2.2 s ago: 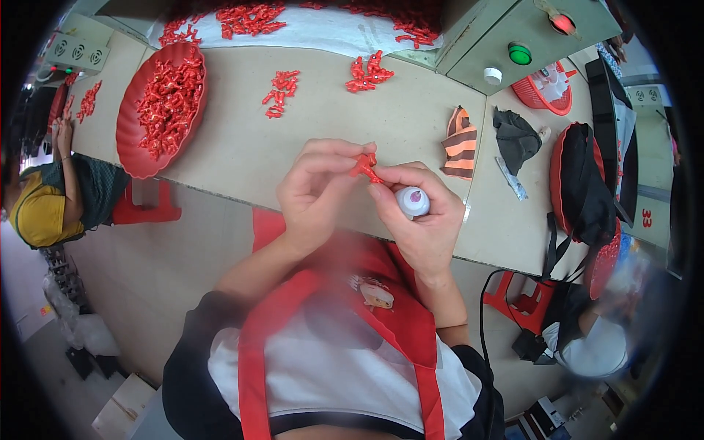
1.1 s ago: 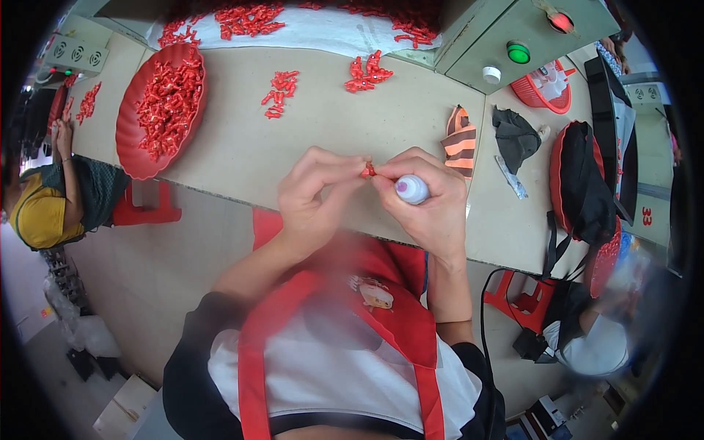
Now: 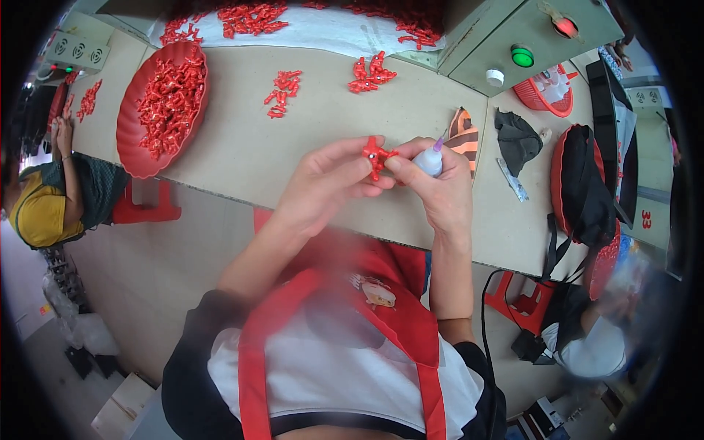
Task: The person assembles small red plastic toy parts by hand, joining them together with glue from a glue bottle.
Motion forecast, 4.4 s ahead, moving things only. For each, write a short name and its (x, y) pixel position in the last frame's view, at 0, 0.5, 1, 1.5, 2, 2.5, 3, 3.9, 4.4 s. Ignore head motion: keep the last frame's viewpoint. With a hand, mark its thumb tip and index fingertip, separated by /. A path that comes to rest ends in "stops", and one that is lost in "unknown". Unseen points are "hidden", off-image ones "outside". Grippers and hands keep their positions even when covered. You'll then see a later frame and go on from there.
glue bottle with purple nozzle: (429, 162) (445, 209) (416, 222) (416, 222) (415, 224) (360, 146) (283, 99) (422, 187) (413, 180)
red plastic toy figure: (375, 157) (352, 144) (349, 149) (349, 149) (349, 150) (276, 149) (264, 159) (354, 161) (352, 161)
left hand: (365, 162)/(376, 140) (360, 166)/(352, 128) (358, 172)/(351, 132) (358, 171)/(351, 132) (359, 172)/(352, 133) (287, 165)/(277, 137) (270, 175)/(264, 148) (347, 176)/(353, 140) (344, 175)/(352, 141)
right hand: (393, 162)/(392, 150) (426, 211)/(451, 174) (396, 217)/(415, 187) (398, 218)/(415, 188) (397, 220)/(415, 189) (351, 156)/(354, 131) (288, 114)/(293, 95) (374, 184)/(378, 173) (370, 177)/(378, 167)

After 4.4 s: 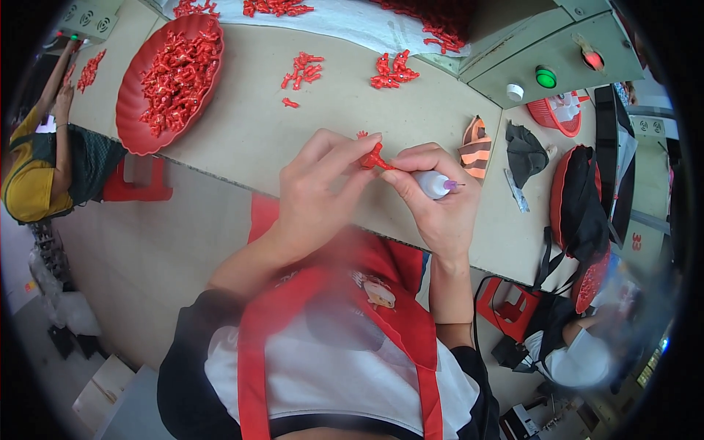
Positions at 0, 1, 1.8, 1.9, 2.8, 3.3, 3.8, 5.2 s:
red plastic toy figure: (372, 157) (374, 171) (360, 158) (360, 157) (349, 149) (346, 144) (339, 140) (336, 137)
small red toy arm: (385, 166) (381, 184) (377, 155) (378, 153) (366, 144) (364, 140) (358, 135) (354, 132)
left hand: (362, 171)/(376, 137) (366, 190)/(379, 154) (331, 143)/(369, 143) (330, 142)/(368, 142) (315, 129)/(356, 135) (315, 131)/(355, 130) (301, 128)/(347, 123) (305, 128)/(346, 118)
right hand: (390, 176)/(400, 167) (379, 193)/(392, 181) (382, 183)/(405, 177) (383, 182)/(406, 177) (387, 183)/(404, 178) stops

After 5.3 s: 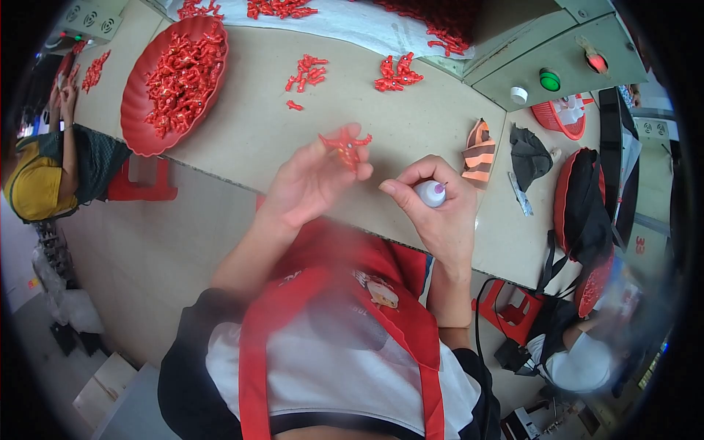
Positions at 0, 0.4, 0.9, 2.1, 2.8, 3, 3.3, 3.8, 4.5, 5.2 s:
glue bottle with purple nozzle: (430, 194) (477, 167) (417, 178) (507, 191) (473, 179) (477, 192) (467, 230) (458, 226) (457, 227) (473, 232)
red plastic toy figure: (345, 147) (358, 149) (373, 144) hidden hidden hidden hidden hidden hidden hidden
orange and brown striped cloth: (479, 154) (483, 140) (389, 138) (452, 157) stops
red plastic toy figure: hidden hidden hidden hidden (379, 94) (408, 147) (400, 143) stops
left hand: (312, 138)/(354, 127) (330, 134)/(363, 133) (364, 151)/(386, 141) (214, 53)/(206, 38) (370, 93)/(390, 82) (400, 151)/(418, 126) (396, 153)/(402, 119) (392, 153)/(395, 122) (393, 154)/(401, 125) (385, 146)/(397, 116)
right hand: (388, 186)/(405, 185) (468, 162)/(477, 158) (385, 167)/(389, 153) (485, 173)/(495, 168) (456, 179)/(479, 151) (460, 202)/(481, 170) (445, 226)/(471, 197) (436, 216)/(463, 193) (436, 220)/(461, 196) (453, 224)/(475, 197)

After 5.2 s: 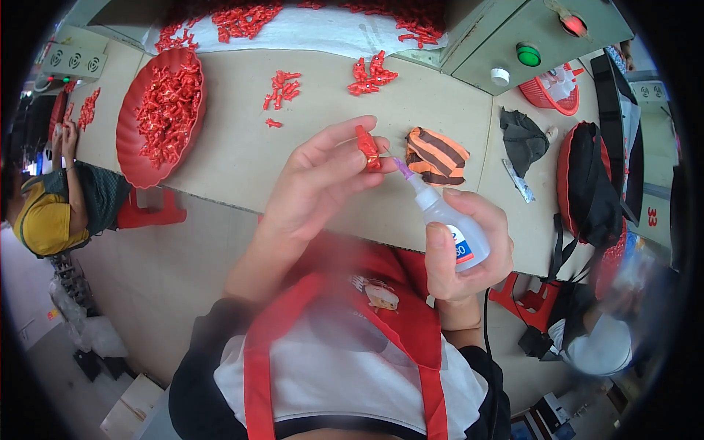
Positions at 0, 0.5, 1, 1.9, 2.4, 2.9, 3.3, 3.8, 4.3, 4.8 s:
glue bottle with purple nozzle: (454, 232) (437, 221) (423, 61) (422, 152) (399, 204) (381, 228) (361, 242) (380, 214) (419, 161) (423, 155)
red plastic toy figure: (367, 147) (364, 147) (317, 128) (349, 145) (361, 151) (354, 158) (339, 166) (341, 158) (352, 165) (353, 166)
small red toy arm: hidden hidden hidden (363, 151) (365, 159) (358, 167) (343, 177) (354, 169) (363, 162) (364, 160)
left hand: (357, 153)/(368, 120) (357, 154)/(360, 124) (311, 137)/(317, 114) (342, 157)/(347, 128) (350, 167)/(357, 139) (344, 174)/(352, 144) (331, 175)/(334, 158) (330, 174)/(335, 148) (338, 172)/(348, 144) (336, 166)/(358, 146)
right hand: (431, 226)/(453, 195) (412, 213)/(431, 186) (402, 74)/(408, 61) (368, 161)/(378, 152) (377, 175)/(384, 166) (368, 186)/(372, 177) (351, 196)/(351, 186) (351, 184)/(354, 173) (368, 166)/(376, 159) (372, 165)/(378, 153)

